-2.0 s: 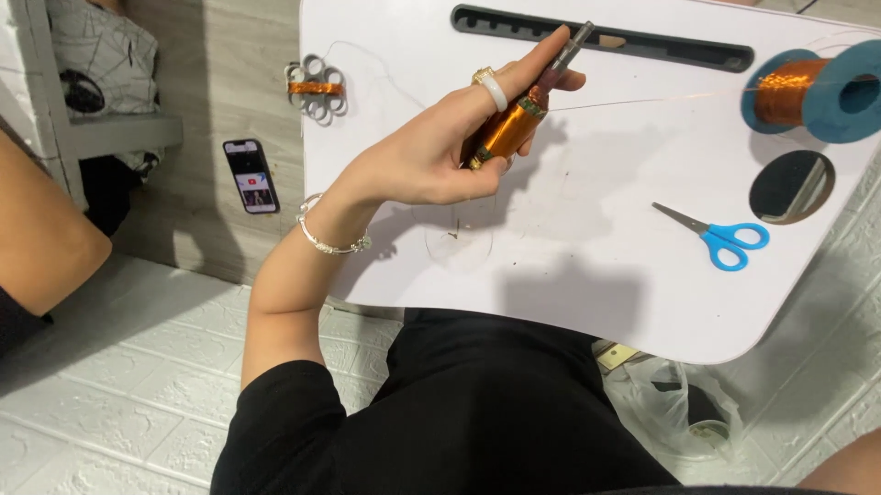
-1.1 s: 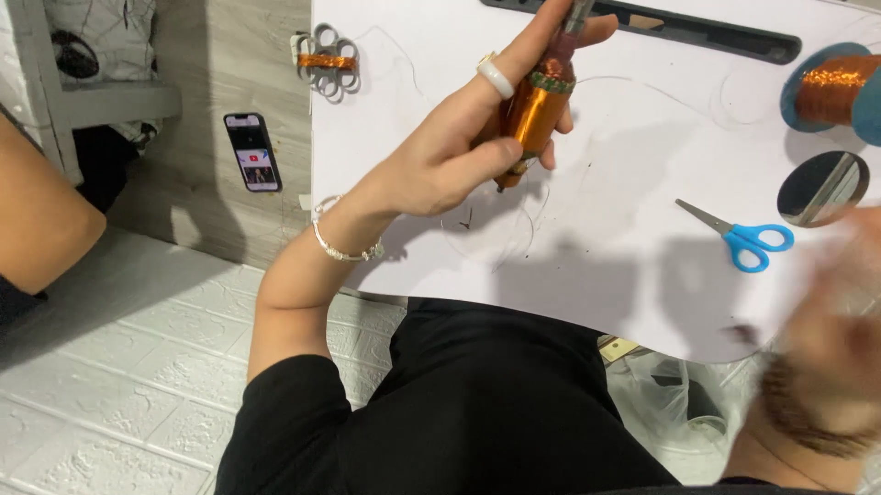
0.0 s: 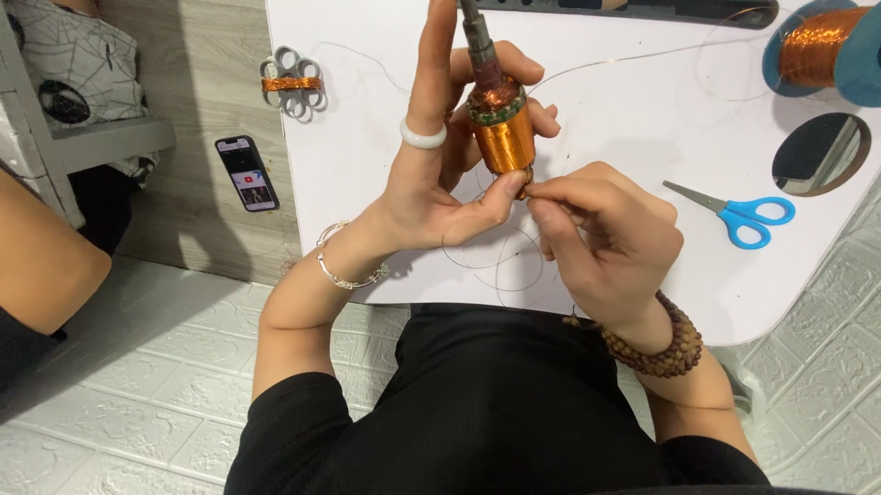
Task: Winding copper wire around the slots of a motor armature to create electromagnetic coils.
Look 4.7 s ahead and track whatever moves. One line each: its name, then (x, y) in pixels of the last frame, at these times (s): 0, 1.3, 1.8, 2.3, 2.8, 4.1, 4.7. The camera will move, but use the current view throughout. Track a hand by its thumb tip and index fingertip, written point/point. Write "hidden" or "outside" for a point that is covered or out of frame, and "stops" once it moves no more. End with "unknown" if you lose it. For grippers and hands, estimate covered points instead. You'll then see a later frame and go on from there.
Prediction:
copper-wound motor armature: (501, 127) (501, 141) (515, 155) (504, 154) (498, 150) (508, 164) (511, 178)
thin copper wire strand: (534, 203) (535, 192) (537, 188) (543, 205) (560, 208) (542, 216) (554, 220)
left hand: (526, 173)/(445, 11) (525, 163)/(517, 77) (535, 179)/(545, 105) (522, 170)/(537, 100) (522, 174)/(516, 77) (527, 188)/(559, 162) (529, 189)/(567, 173)
right hand: (543, 196)/(539, 194) (547, 187)/(543, 190) (543, 180)/(545, 192) (560, 213)/(561, 221) (610, 164)/(597, 149) (524, 199)/(511, 203) (549, 205)/(534, 207)

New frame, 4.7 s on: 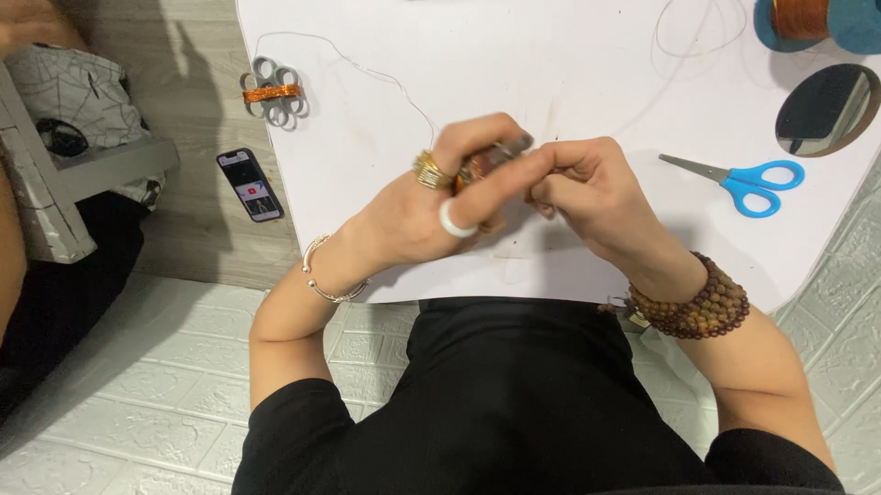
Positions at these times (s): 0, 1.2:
thin copper wire strand: (537, 206) (520, 199)
left hand: (508, 177)/(536, 157) (514, 219)/(517, 141)

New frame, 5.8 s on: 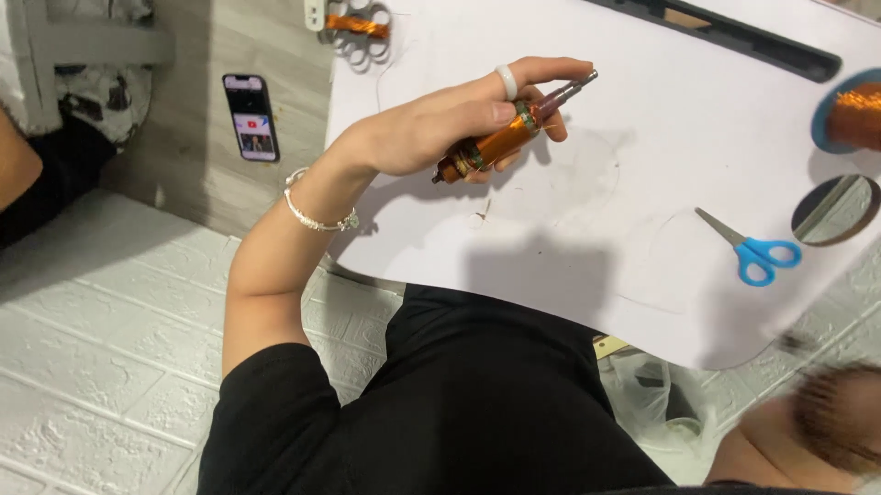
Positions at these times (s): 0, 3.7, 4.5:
copper-wound motor armature: (505, 136) (571, 157) (568, 156)
thin copper wire strand: (633, 227) hidden (664, 165)
left hand: (515, 104)/(583, 71) (553, 178)/(616, 94) (563, 181)/(612, 83)

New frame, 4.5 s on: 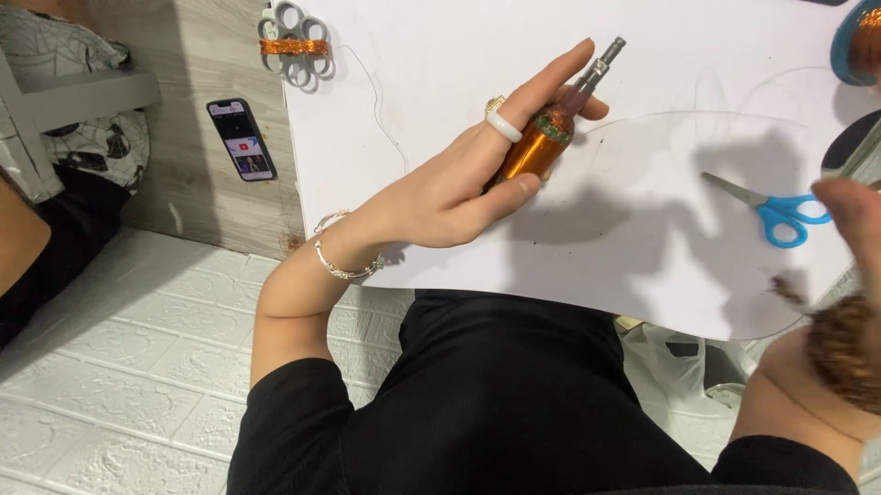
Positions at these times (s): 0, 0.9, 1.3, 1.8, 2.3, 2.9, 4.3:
copper-wound motor armature: (540, 143) (543, 133) (543, 124) (548, 129) (545, 132) (546, 138) (539, 118)
thin copper wire strand: (681, 114) (590, 137) (582, 119) (584, 128) (578, 130) (601, 149) (612, 143)
left hand: (540, 171)/(576, 52) (544, 159)/(575, 38) (529, 139)/(573, 30) (529, 158)/(588, 43) (538, 164)/(591, 55) (540, 165)/(592, 69) (537, 118)/(565, 33)
right hand: (831, 180)/(813, 203) (590, 129)/(598, 98) (577, 114)/(590, 97) (584, 117)/(599, 135) (589, 118)/(592, 121) (615, 146)/(622, 145) (640, 155)/(638, 163)

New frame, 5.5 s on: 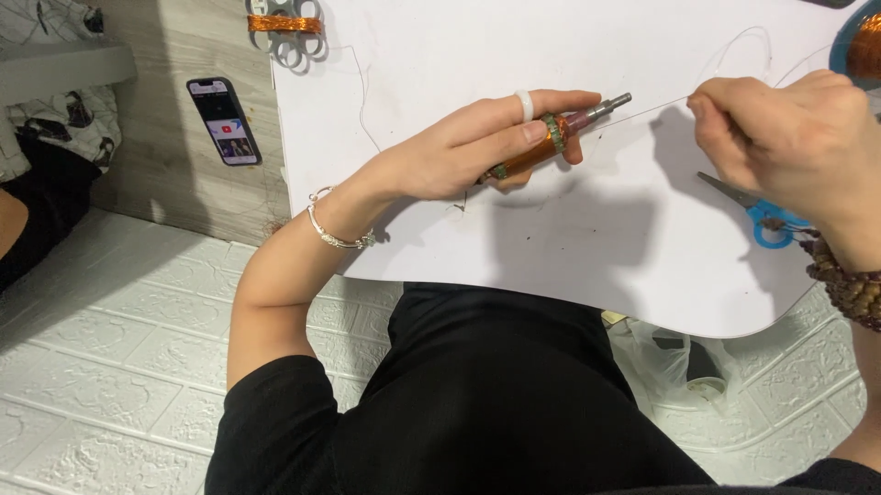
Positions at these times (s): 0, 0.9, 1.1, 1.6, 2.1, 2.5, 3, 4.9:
copper-wound motor armature: (537, 148) (548, 21) (565, 26) outside outside hidden (563, 8) hidden
thin copper wire strand: (661, 106) (550, 160) (554, 156) (547, 144) (554, 95) (584, 217) (592, 162) (671, 106)
left hand: (542, 130)/(597, 100) (550, 1)/outside (584, 16)/outside outside outside unknown
right hand: (706, 97)/(709, 100) (553, 200)/(528, 223) (552, 203)/(526, 222) (541, 196)/(515, 210) (602, 181)/(564, 195) (646, 205)/(760, 70) (589, 153)/(592, 149) (701, 125)/(720, 120)

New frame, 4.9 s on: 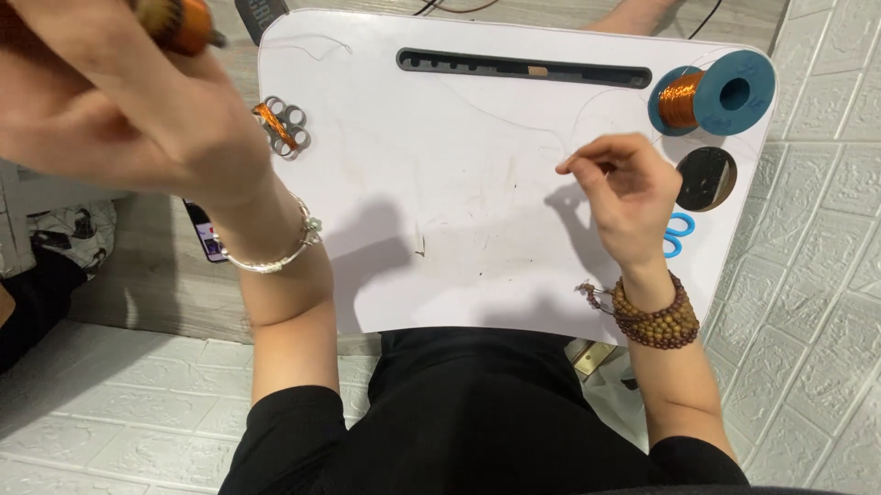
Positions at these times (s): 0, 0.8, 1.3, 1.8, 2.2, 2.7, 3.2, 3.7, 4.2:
copper-wound motor armature: (168, 19) (168, 22) (211, 46) (160, 33) outside (57, 10) outside (66, 73) (203, 19)
thin copper wire strand: (551, 148) (535, 169) (447, 227) (446, 241) (464, 162) (440, 173) (483, 136) (369, 202) (374, 146)
left hand: outside outside/(137, 58) (241, 2)/(236, 24) outside/(180, 21) outside outside (25, 53)/outside (116, 68)/outside (286, 44)/outside
right hand: (573, 158)/(584, 153) (588, 196)/(586, 208) (508, 178)/(498, 123) (483, 231)/(470, 225) (524, 199)/(511, 208) (498, 195)/(500, 194) (553, 157)/(553, 152) (472, 175)/(449, 114) (370, 157)/(359, 156)

